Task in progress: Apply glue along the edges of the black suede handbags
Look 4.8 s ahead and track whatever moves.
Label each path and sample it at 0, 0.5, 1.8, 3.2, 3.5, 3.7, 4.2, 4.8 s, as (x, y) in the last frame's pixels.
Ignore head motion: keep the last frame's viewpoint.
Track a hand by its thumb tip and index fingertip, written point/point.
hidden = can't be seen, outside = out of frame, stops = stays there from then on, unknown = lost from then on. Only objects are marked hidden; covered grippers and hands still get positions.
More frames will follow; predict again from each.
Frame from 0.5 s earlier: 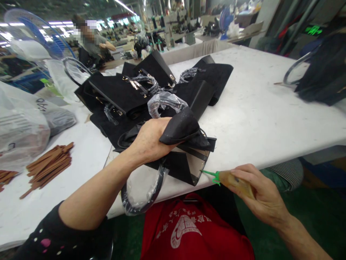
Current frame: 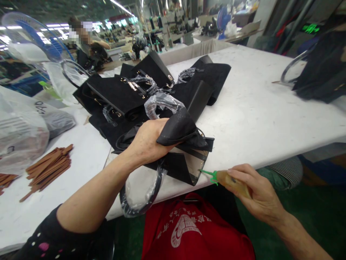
black suede handbag with plastic-wrapped handles: (167, 155) (166, 155) (163, 156) (162, 170) stops
amber glue bottle with green nozzle: (232, 183) (235, 180) (232, 191) (234, 189) (232, 189) (233, 188) (236, 193) (236, 191)
left hand: (180, 138)/(174, 138) (179, 138)/(173, 139) (169, 148)/(165, 149) (156, 175)/(150, 182) (160, 174)/(154, 183) (158, 174)/(153, 182) (162, 173)/(155, 180) (160, 171)/(157, 178)
right hand: (232, 185)/(227, 176) (230, 180)/(230, 170) (231, 192)/(228, 181) (230, 189)/(229, 179) (229, 190)/(228, 180) (231, 188)/(231, 178) (231, 192)/(230, 182) (232, 192)/(231, 181)

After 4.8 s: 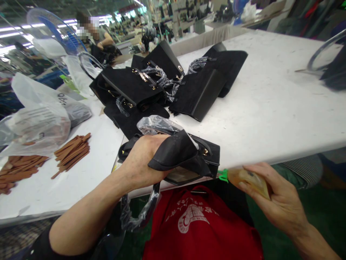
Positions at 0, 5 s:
black suede handbag with plastic-wrapped handles: (173, 155) (177, 144)
left hand: (171, 156)/(168, 161) (182, 145)/(180, 139)

